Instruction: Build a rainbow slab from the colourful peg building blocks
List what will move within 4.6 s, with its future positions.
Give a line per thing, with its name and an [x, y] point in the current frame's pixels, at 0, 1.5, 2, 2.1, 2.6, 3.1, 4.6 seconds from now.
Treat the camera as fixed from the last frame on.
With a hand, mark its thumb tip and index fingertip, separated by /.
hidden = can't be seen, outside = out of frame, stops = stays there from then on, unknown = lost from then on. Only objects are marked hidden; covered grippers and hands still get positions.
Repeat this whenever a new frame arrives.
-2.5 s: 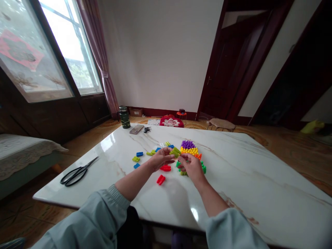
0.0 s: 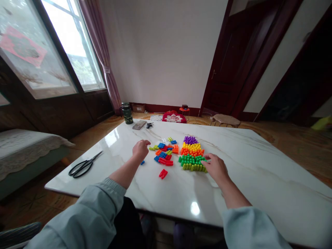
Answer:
lime green peg block: hidden [184, 158] [188, 163] [188, 163] [188, 167] [188, 173] [185, 173]
left hand: [147, 148]/[151, 145] [185, 161]/[183, 158] [186, 167]/[185, 164] [187, 166]/[186, 163] [179, 163]/[181, 161] [175, 165]/[177, 162] [178, 176]/[182, 171]
right hand: [203, 161]/[203, 158] [187, 159]/[187, 156] [191, 162]/[191, 158] [189, 164]/[188, 161] [193, 166]/[188, 167] [191, 173]/[189, 171] [190, 173]/[184, 173]

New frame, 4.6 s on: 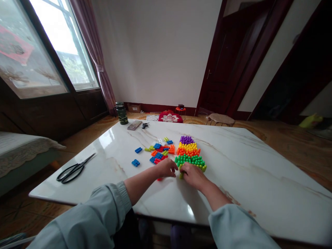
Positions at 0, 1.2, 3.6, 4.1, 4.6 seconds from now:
left hand: [175, 177]/[179, 171] [167, 154]/[167, 151] [167, 156]/[167, 143] [148, 153]/[153, 145] [150, 152]/[151, 148]
right hand: [186, 173]/[180, 173] [174, 162]/[173, 165] unknown

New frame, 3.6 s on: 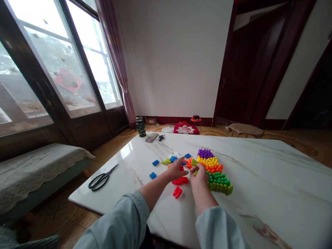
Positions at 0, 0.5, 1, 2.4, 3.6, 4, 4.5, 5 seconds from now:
bunch of lime green peg blocks: hidden [196, 163] [196, 165] [193, 163] [187, 180] [189, 174] [190, 169] [189, 170]
lime green peg block: [165, 162] [168, 162] [168, 164] [175, 157] [168, 157] [166, 157] [172, 166] [179, 165]
blue peg block: [173, 158] [173, 158] [173, 158] [186, 152] [173, 160] [177, 172] stops
white peg block: hidden hidden hidden [181, 161] [174, 174] [183, 164] hidden hidden
left hand: [185, 171]/[184, 156] [165, 166]/[169, 158] [167, 165]/[168, 161] [179, 152]/[179, 154] [178, 153]/[173, 158] [173, 155]/[171, 159] [178, 153]/[181, 159] [188, 170]/[188, 168]

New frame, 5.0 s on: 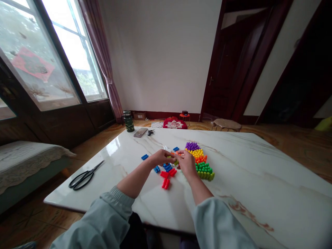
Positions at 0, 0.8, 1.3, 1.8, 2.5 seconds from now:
bunch of lime green peg blocks: [177, 162] [189, 156] [200, 176] [197, 177] hidden
lime green peg block: [168, 157] [179, 154] [180, 159] [182, 161] [193, 159]
left hand: [177, 162]/[176, 161] [185, 158]/[185, 155] [185, 164]/[186, 162] [186, 165]/[187, 163] [195, 163]/[190, 168]
right hand: [174, 153]/[176, 154] [186, 157]/[186, 156] [203, 177]/[203, 175] [199, 177]/[199, 176] [209, 148]/[191, 151]

